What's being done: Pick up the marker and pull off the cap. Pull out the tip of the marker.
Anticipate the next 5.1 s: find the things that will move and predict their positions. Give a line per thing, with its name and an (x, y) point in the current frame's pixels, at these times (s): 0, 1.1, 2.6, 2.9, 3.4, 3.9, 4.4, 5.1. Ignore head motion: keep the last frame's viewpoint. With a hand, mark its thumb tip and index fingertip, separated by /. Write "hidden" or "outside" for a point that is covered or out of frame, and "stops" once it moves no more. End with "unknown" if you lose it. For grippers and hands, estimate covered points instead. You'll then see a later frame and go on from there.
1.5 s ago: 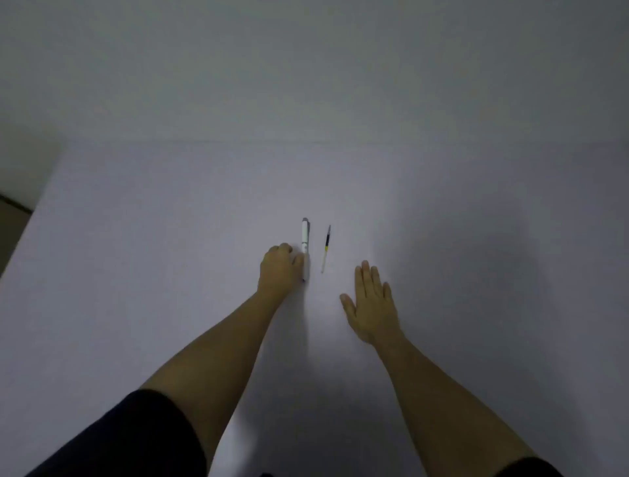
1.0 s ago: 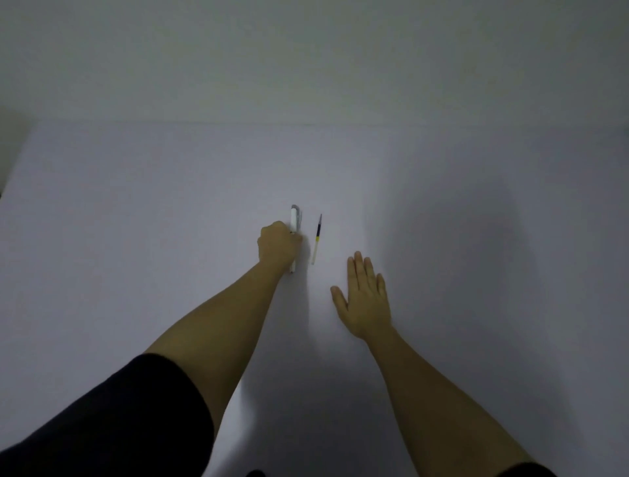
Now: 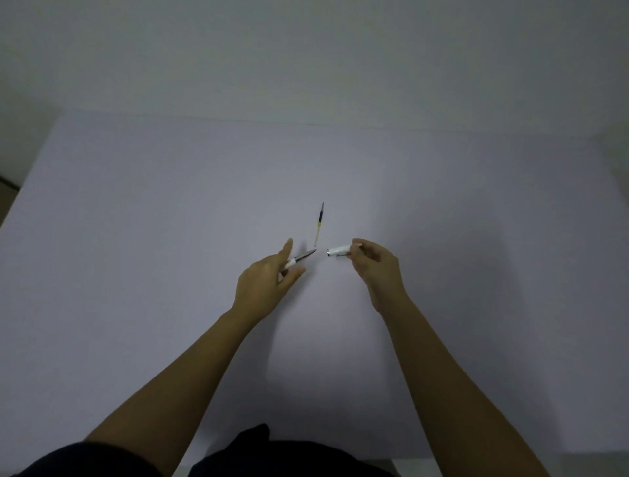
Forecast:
white marker body: (289, 265) (296, 287) (312, 284) (311, 282) (305, 274) (301, 261) (303, 254) (307, 256)
white marker cap: (340, 252) (337, 290) stops
silver marker tip cone: (305, 256) (318, 282) (349, 296) (342, 294) (335, 284) (333, 264) (329, 257) (334, 257)
left hand: (298, 264)/(292, 242) (295, 289)/(298, 281) (313, 288)/(316, 285) (311, 288)/(315, 282) (303, 278)/(309, 273) (300, 263)/(306, 261) (300, 258)/(306, 250) (306, 261)/(312, 252)
right hand: (351, 249)/(349, 246) (329, 258)/(321, 257) (324, 291)/(332, 283) (332, 281)/(338, 287) (328, 270)/(328, 270) (325, 259)/(326, 250) (329, 247)/(330, 245) (332, 247)/(334, 251)

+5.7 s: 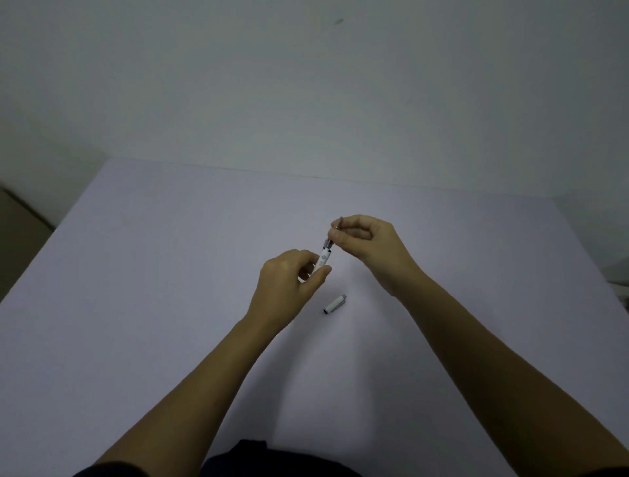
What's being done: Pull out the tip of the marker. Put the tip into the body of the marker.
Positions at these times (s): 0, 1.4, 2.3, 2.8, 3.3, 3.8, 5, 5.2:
white marker body: (320, 263) (308, 237) (304, 229) (289, 232) (284, 255) (300, 239) stops
silver marker tip cone: (330, 240) (340, 242) (337, 264) stops
clear refill with black and yellow band: (322, 256) (322, 256) (329, 253) (319, 246) (323, 211) (352, 211) (347, 228) (347, 233)
white refill with black tip: hidden (311, 211) (306, 205) (290, 209) (294, 235) (308, 215) (332, 253) (334, 257)
left hand: (327, 265)/(319, 266) (314, 233)/(307, 241) (310, 229)/(304, 238) (293, 233)/(288, 240) (287, 255)/(285, 253) (304, 242)/(302, 247) stops
right hand: (330, 232)/(330, 226) (341, 261)/(346, 265) (330, 250)/(339, 250) (320, 246)/(322, 243) (329, 215)/(330, 210) (343, 217)/(338, 213) (329, 239)/(336, 240) (332, 246)/(339, 248)

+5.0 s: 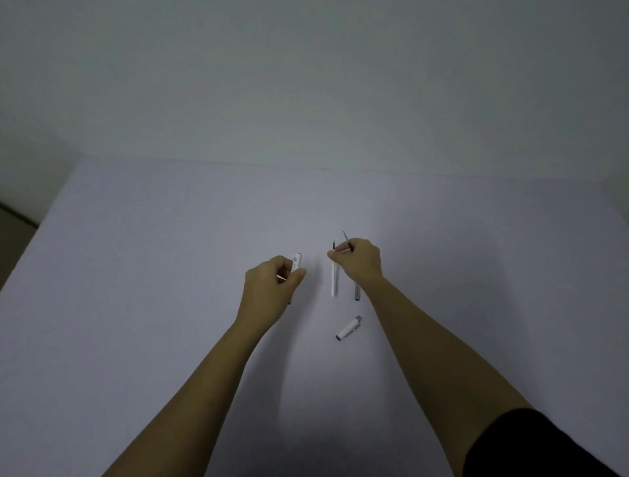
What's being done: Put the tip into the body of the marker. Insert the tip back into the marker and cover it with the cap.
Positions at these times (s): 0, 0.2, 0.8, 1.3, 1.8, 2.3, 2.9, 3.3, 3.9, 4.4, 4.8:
white marker body: (296, 264) (298, 263) (281, 253) (290, 268) (310, 244) (298, 243) (309, 225) (309, 226) (285, 264) (301, 260) (304, 259)
silver marker tip cone: (358, 292) (358, 292) (358, 292) (358, 292) (358, 292) (358, 292) (358, 292) (358, 292) (333, 238) (343, 232) (337, 242)
clear refill with black and yellow band: (349, 243) (349, 245) (323, 236) (324, 212) (347, 210) (327, 230) (331, 207) (325, 207) (302, 242) (320, 242) (323, 247)
white refill with black tip: (334, 271) (337, 272) (311, 263) (318, 270) stops
left hand: (301, 266)/(296, 272) (303, 265)/(300, 271) (285, 254)/(282, 259) (294, 268)/(295, 265) (315, 247)/(315, 242) (301, 242)/(309, 243) (307, 230)/(311, 223) (305, 231)/(309, 227) (283, 266)/(289, 263) (297, 263)/(302, 266) (299, 260)/(306, 256)
right hand: (330, 252)/(337, 252) (334, 258)/(341, 258) (312, 250)/(320, 255) (332, 214)/(324, 205) (348, 201)/(339, 190) (337, 212)/(327, 213) (362, 210)/(345, 218) (358, 268)/(367, 266) (340, 238)/(342, 234) (351, 230)/(352, 225) (341, 241)/(343, 231)

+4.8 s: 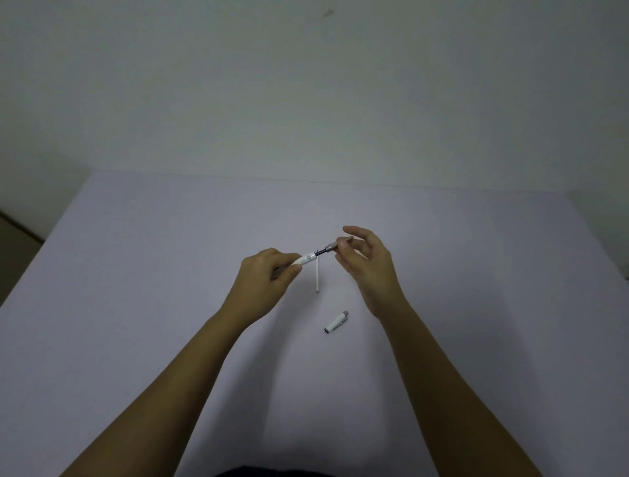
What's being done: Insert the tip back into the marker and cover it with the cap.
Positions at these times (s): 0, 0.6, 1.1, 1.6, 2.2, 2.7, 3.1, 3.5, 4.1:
silver marker tip cone: (335, 245) (330, 259) (327, 260) (326, 263) (324, 262) (327, 261) (326, 264) (332, 262) (336, 266)
right hand: (340, 242)/(342, 232) (335, 256)/(331, 258) (337, 252)/(332, 262) (333, 250)/(329, 258) (323, 261)/(327, 248) (327, 258)/(331, 258) (323, 262)/(328, 261) (326, 259)/(329, 259) (331, 266)/(339, 261)

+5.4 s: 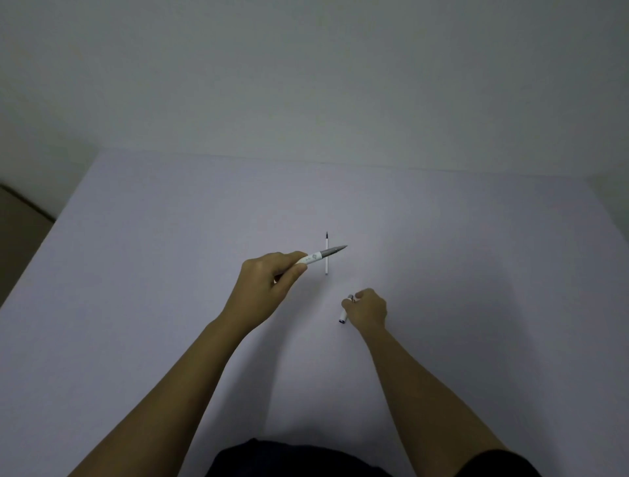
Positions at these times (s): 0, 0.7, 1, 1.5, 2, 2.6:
white marker body: (307, 260) (291, 259) (302, 262) (313, 265) (294, 259) (301, 248)
white marker cap: (346, 311) (341, 248) (339, 253) (334, 248) (298, 240) (304, 228)
silver marker tip cone: (333, 251) (313, 253) (320, 256) hidden hidden hidden
left hand: (302, 263)/(309, 256) (284, 261)/(292, 257) (295, 263)/(302, 260) (311, 266)/(305, 272) (294, 263)/(288, 282) (306, 250)/(299, 257)
right hand: (346, 300)/(357, 300) (355, 245)/(357, 243) (351, 248)/(353, 246) (342, 236)/(341, 233) (338, 276)/(347, 258) (337, 274)/(348, 253)

